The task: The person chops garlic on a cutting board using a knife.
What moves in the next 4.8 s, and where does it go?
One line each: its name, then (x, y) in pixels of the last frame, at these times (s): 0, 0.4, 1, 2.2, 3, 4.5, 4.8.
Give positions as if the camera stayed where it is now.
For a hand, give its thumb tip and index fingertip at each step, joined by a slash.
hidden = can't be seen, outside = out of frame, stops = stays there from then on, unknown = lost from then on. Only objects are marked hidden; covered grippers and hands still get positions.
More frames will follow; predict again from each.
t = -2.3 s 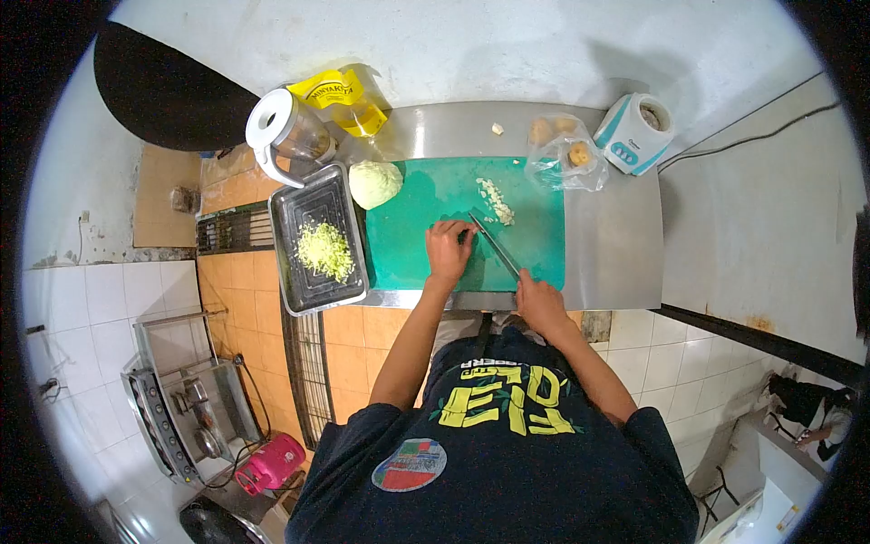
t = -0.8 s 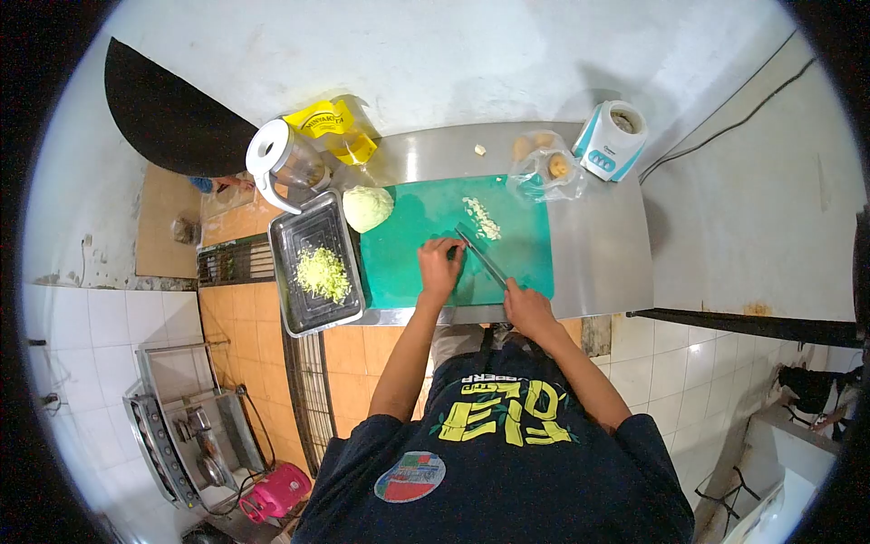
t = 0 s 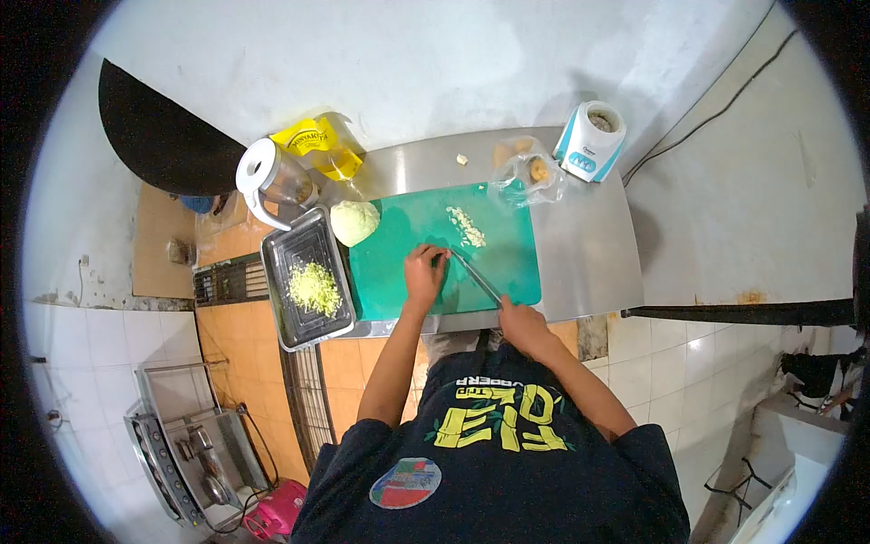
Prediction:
kitchen knife: (483, 282) (478, 273) (465, 271) (477, 267) (476, 275) (467, 271) (479, 265)
right hand: (503, 315)/(506, 304) (495, 305)/(502, 297) (489, 303)/(488, 290) (492, 297)/(500, 290) (496, 306)/(500, 293) (484, 298)/(489, 293) (497, 293)/(503, 288)

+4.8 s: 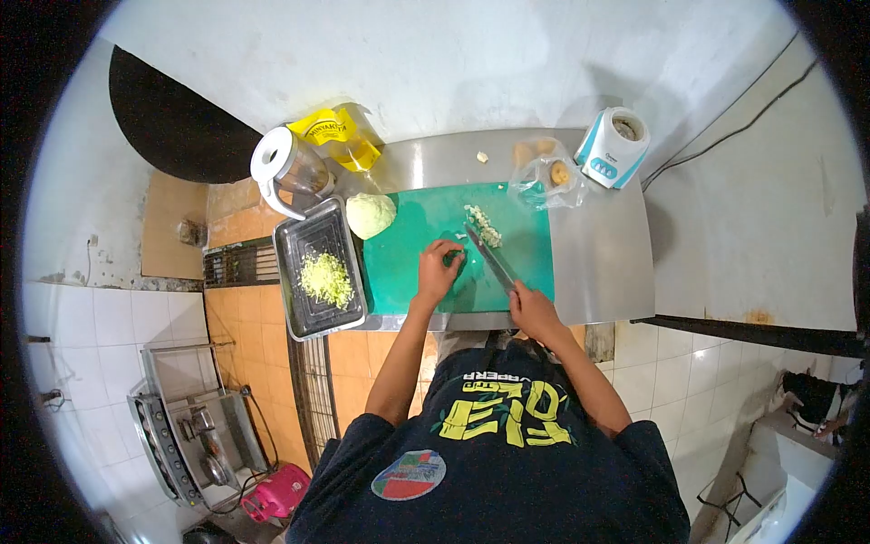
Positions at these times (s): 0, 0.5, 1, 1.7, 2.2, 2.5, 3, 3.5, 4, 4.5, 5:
kitchen knife: (495, 265) (515, 262) (507, 265) (499, 266) (495, 265) (493, 266) (486, 269) (480, 269) (480, 271) (483, 268) (485, 255)
garlic clove piece: (461, 252) (459, 237) stops
left hand: (463, 258)/(461, 250) (457, 239)/(456, 233) stops
right hand: (511, 294)/(517, 290) (528, 297)/(533, 293) (523, 300)/(529, 297) (514, 297)/(520, 294) (509, 297)/(514, 290) (506, 299)/(512, 293) (494, 304)/(501, 299) (482, 305)/(492, 299) (481, 307)/(491, 301) (480, 307)/(492, 297) (494, 285)/(501, 277)

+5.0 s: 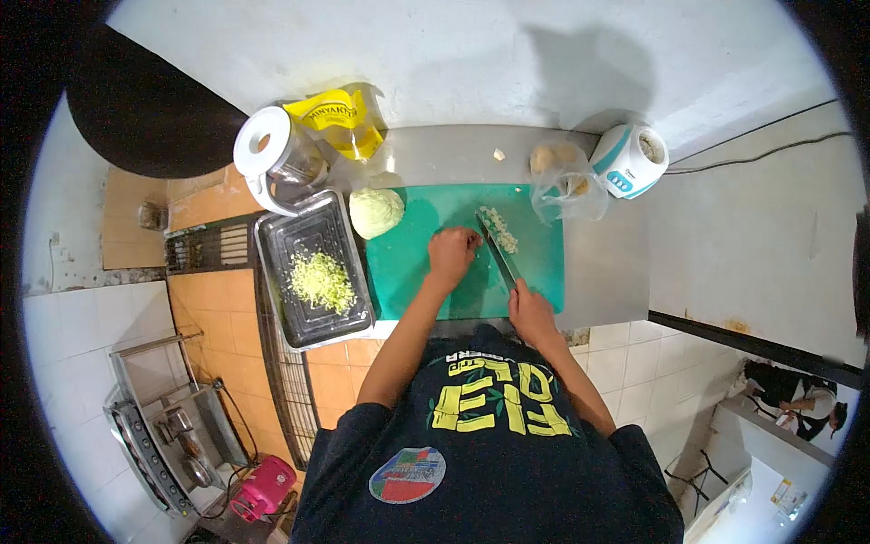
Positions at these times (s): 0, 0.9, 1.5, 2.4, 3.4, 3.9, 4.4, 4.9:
kitchen knife: (502, 261) (502, 264) (498, 273) (508, 272) (509, 279) (500, 268) (504, 270) (501, 263)
right hand: (511, 293)/(517, 284) (505, 291)/(511, 282) (505, 307)/(511, 296) (516, 304)/(520, 300) (517, 313)/(522, 306) (507, 304)/(514, 298) (512, 304)/(517, 296) (511, 297)/(516, 285)

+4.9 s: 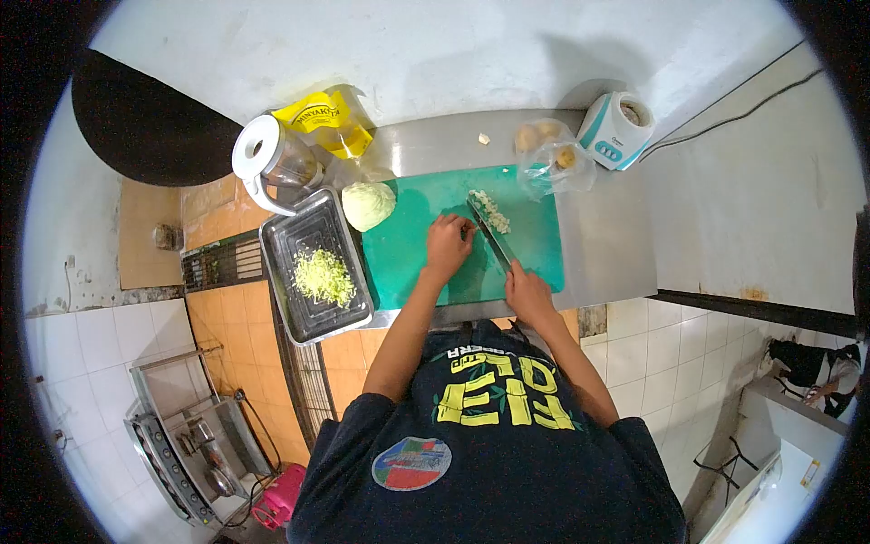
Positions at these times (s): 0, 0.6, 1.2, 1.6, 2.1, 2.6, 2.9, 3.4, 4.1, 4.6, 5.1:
kitchen knife: (495, 243) (514, 246) (531, 248) (518, 250) (518, 251) (516, 254) (521, 248) (528, 252) (522, 241) (519, 249) (530, 240)
left hand: (469, 231)/(469, 229) (471, 235)/(473, 226) (489, 233)/(495, 222) (495, 228)/(496, 195) (490, 234)/(487, 211) (493, 240)/(492, 219) (494, 234)/(492, 223) (502, 226)/(496, 195) (508, 237)/(500, 200) (491, 237)/(482, 206) (499, 231)/(494, 214)
right hand: (508, 277)/(513, 265) (521, 277)/(527, 272) (537, 285)/(541, 283) (525, 285)/(529, 281) (526, 287)/(530, 280) (523, 289)/(528, 282) (528, 285)/(534, 277) (529, 286)/(536, 280) (523, 275)/(533, 264) (531, 276)/(536, 263) (536, 281)/(542, 255)

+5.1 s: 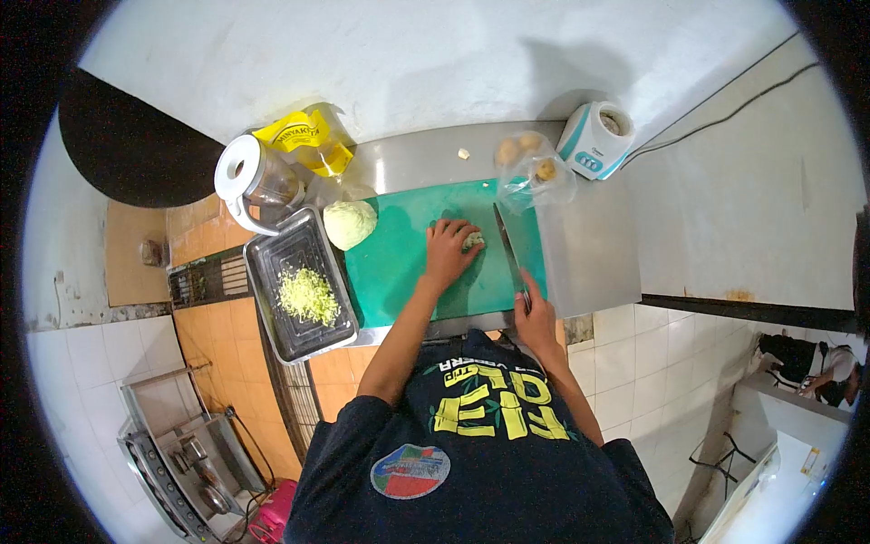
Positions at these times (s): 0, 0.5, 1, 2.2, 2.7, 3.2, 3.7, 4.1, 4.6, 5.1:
kitchen knife: (511, 254) (503, 257) (499, 259) (500, 261) (503, 261) (502, 276) (510, 273) (518, 281) (505, 275) (499, 273)
left hand: (480, 246)/(475, 229) (474, 242)/(473, 231) (480, 242)/(477, 228) (481, 241)/(481, 226) (480, 239)/(478, 232) (489, 238)/(472, 202) (495, 275)/(497, 252) (490, 270)/(488, 240) (443, 221)/(459, 216) (436, 223)/(457, 222)
right hand: (518, 295)/(523, 269) (514, 294)/(517, 265) (511, 298)/(512, 267) (512, 299)/(512, 270) (513, 300)/(515, 269) (517, 313)/(515, 282) (520, 311)/(514, 287) (535, 319)/(528, 298) (526, 319)/(520, 294) (517, 309)/(514, 284)

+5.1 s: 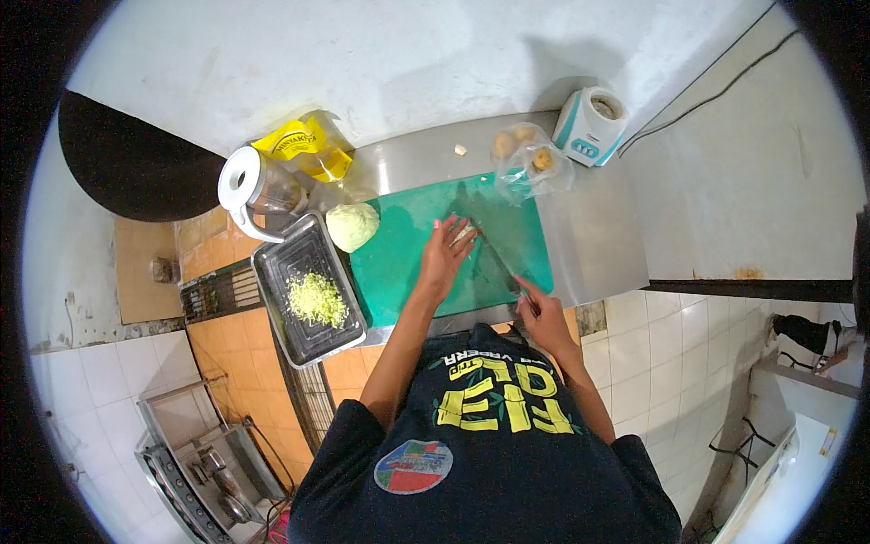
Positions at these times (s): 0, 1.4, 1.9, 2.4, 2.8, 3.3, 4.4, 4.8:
kitchen knife: (502, 265) (498, 251) (497, 253) (488, 241) (512, 261) (502, 258) (509, 264) (501, 259)
left hand: (435, 219)/(457, 217) (477, 236)/(476, 225) stops
right hand: (522, 300)/(518, 274) (515, 286)/(513, 264) (517, 289)/(513, 265) (506, 285)/(501, 257) (530, 302)/(528, 276) (518, 296)/(517, 271) (526, 301)/(524, 275) (515, 295)/(512, 269)

